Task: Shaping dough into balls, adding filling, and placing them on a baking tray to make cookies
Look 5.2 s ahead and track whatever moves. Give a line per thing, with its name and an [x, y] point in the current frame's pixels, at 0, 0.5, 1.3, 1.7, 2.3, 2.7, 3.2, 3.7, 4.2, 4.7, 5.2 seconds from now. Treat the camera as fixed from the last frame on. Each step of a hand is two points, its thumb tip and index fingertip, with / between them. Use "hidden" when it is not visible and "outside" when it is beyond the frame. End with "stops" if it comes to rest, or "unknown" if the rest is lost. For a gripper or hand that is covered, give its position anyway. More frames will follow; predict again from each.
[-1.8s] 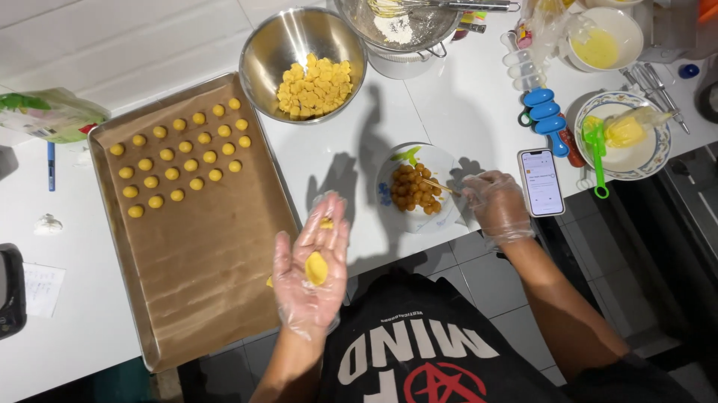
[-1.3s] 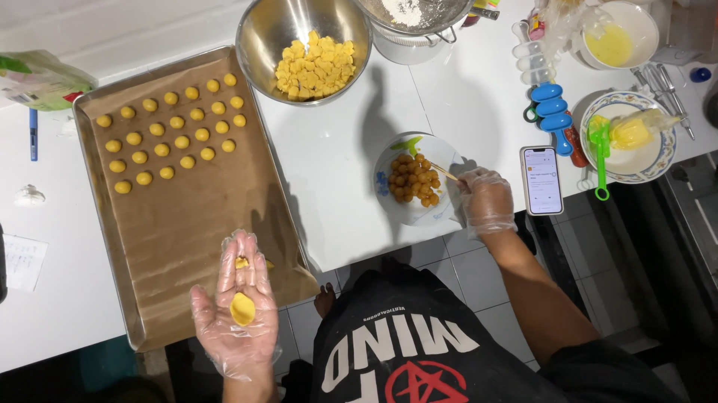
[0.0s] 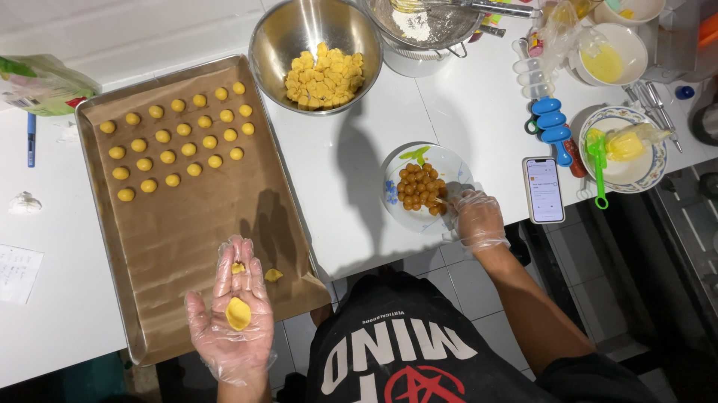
yellow dough portion: [238, 313] [239, 317] [332, 287] [328, 296] [312, 314] [316, 313] [343, 308] [321, 313] [296, 330] [288, 331] [287, 326]
small yellow dough scrap: [238, 268] [240, 271] [357, 236] [355, 249] [340, 266] [345, 264] [372, 261] [387, 271] [380, 285] [354, 301] [332, 305]
wooden toothpick: [443, 201] [443, 202] [380, 278] [377, 289] [371, 306] [449, 231] [434, 209] [422, 192] stops
orange-brown filling ball: [435, 209] [435, 207] [358, 280] [336, 293] [322, 307] [324, 307] [349, 303] [328, 308] [303, 325] [294, 325] [295, 322]
left hand: [190, 291]/[231, 249] [191, 294]/[233, 253] [294, 237]/[361, 212] [289, 245]/[368, 215] [269, 257]/[355, 230] [277, 255]/[354, 233] [304, 255]/[366, 234] [277, 265]/[351, 228] [253, 284]/[328, 248] [250, 282]/[312, 251] [249, 279]/[306, 246]
right hand: [449, 206]/[453, 200] [448, 209]/[446, 207] [400, 281]/[386, 280] [383, 300]/[354, 292] [389, 313]/[330, 310] [457, 252]/[451, 245] [395, 262]/[389, 234] [385, 279]/[378, 268] [382, 298]/[379, 273] [357, 306]/[357, 286] [348, 319]/[337, 290]

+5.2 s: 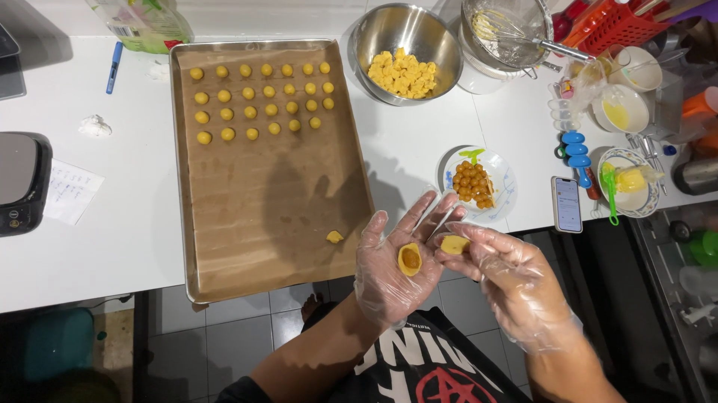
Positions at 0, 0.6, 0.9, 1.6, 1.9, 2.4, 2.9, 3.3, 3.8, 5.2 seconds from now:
yellow dough portion: [409, 259] [411, 249] [415, 253] [423, 264] [425, 264] [427, 265] [430, 268] [429, 267] [433, 243] [424, 236]
small yellow dough scrap: [454, 244] [423, 242] [423, 248] [427, 264] [429, 265] [430, 266] [435, 271] hidden hidden hidden
orange-brown filling ball: [411, 259] [413, 249] [417, 255] [420, 266] [421, 267] [423, 268] [427, 269] [430, 265] hidden hidden
left hand: [386, 210]/[434, 192] [380, 204]/[427, 178] [387, 206]/[436, 179] [406, 211]/[451, 187] [410, 212]/[455, 187] [415, 210]/[456, 188] [386, 213]/[440, 177] [398, 216]/[412, 182] [417, 288]/[418, 219] [424, 236]/[417, 222]
right hand: [474, 254]/[458, 232] [432, 287]/[436, 248] [441, 303]/[438, 256] [431, 280]/[439, 259] [436, 273]/[441, 262] [466, 276]/[466, 251] [456, 277]/[461, 239] [430, 278]/[430, 257] [436, 252]/[429, 231] [443, 236]/[428, 226]

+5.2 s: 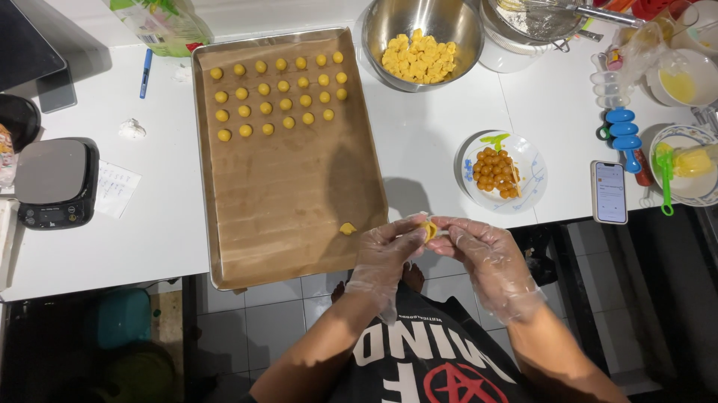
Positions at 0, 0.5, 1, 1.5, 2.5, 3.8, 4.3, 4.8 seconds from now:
yellow dough portion: [429, 231] [433, 240] [435, 238] [435, 232] [439, 238] [439, 235] [437, 233] [443, 232]
left hand: [429, 230]/[424, 215] [429, 229]/[425, 221] [437, 233]/[430, 220] [435, 229]/[435, 221] [433, 228]/[440, 218] [443, 236]/[438, 221] [432, 228]/[438, 218] [434, 233]/[442, 231]
right hand: [446, 231]/[432, 220] [428, 247]/[438, 231] [432, 238]/[440, 228] [440, 244]/[448, 227] [436, 252]/[451, 237] [442, 243]/[452, 242] [453, 247]/[464, 228] [446, 245]/[452, 223]

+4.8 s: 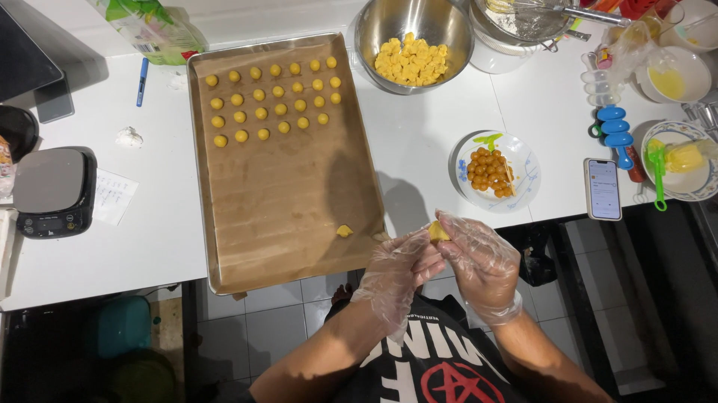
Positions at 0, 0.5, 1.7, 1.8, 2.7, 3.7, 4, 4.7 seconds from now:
yellow dough portion: [438, 232] [439, 231] [430, 255] [422, 257] [362, 284] hidden hidden hidden
left hand: [428, 233]/[437, 231] [427, 233]/[438, 225] [420, 239]/[428, 241] [409, 244]/[423, 245] [351, 272]/[380, 266] [376, 214]/[439, 185] [372, 223]/[438, 190] [384, 203]/[359, 207]
right hand: [440, 244]/[445, 222] [447, 250]/[456, 236] [421, 267]/[421, 246] [412, 274]/[411, 249] [353, 310]/[350, 278] [415, 276]/[410, 262] [411, 272]/[406, 260] [433, 292]/[389, 207]

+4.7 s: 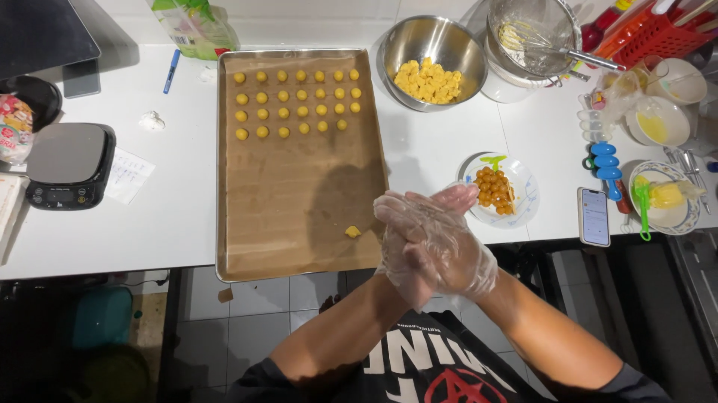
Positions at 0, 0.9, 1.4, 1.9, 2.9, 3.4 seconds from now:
yellow dough portion: hidden hidden hidden [421, 227] [417, 243] [426, 243]
left hand: [414, 202]/[392, 202] [421, 197]/[460, 194] [414, 186]/[454, 181] [413, 180]/[453, 173] [421, 203]/[444, 177] [429, 202]/[450, 175]
right hand: [471, 272]/[432, 196] [402, 277]/[382, 203] [414, 293]/[388, 202] [438, 257]/[405, 194] [424, 248]/[425, 239] [430, 253]/[437, 234]

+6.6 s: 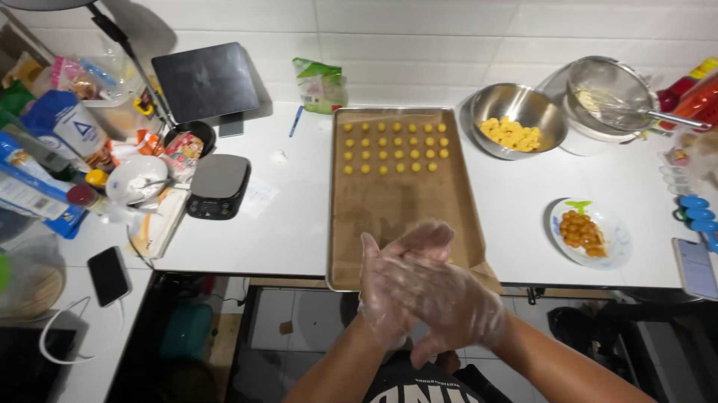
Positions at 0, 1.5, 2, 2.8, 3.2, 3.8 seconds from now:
left hand: [370, 237]/[440, 226] [286, 244]/[358, 229] [292, 289]/[318, 224] [338, 208]/[387, 174] [332, 179]/[397, 150] [353, 232]/[357, 176]
right hand: [410, 362]/[378, 274] [360, 325]/[388, 254] [323, 381]/[283, 270] [361, 301]/[354, 182] [395, 291]/[356, 195] [424, 251]/[423, 162]

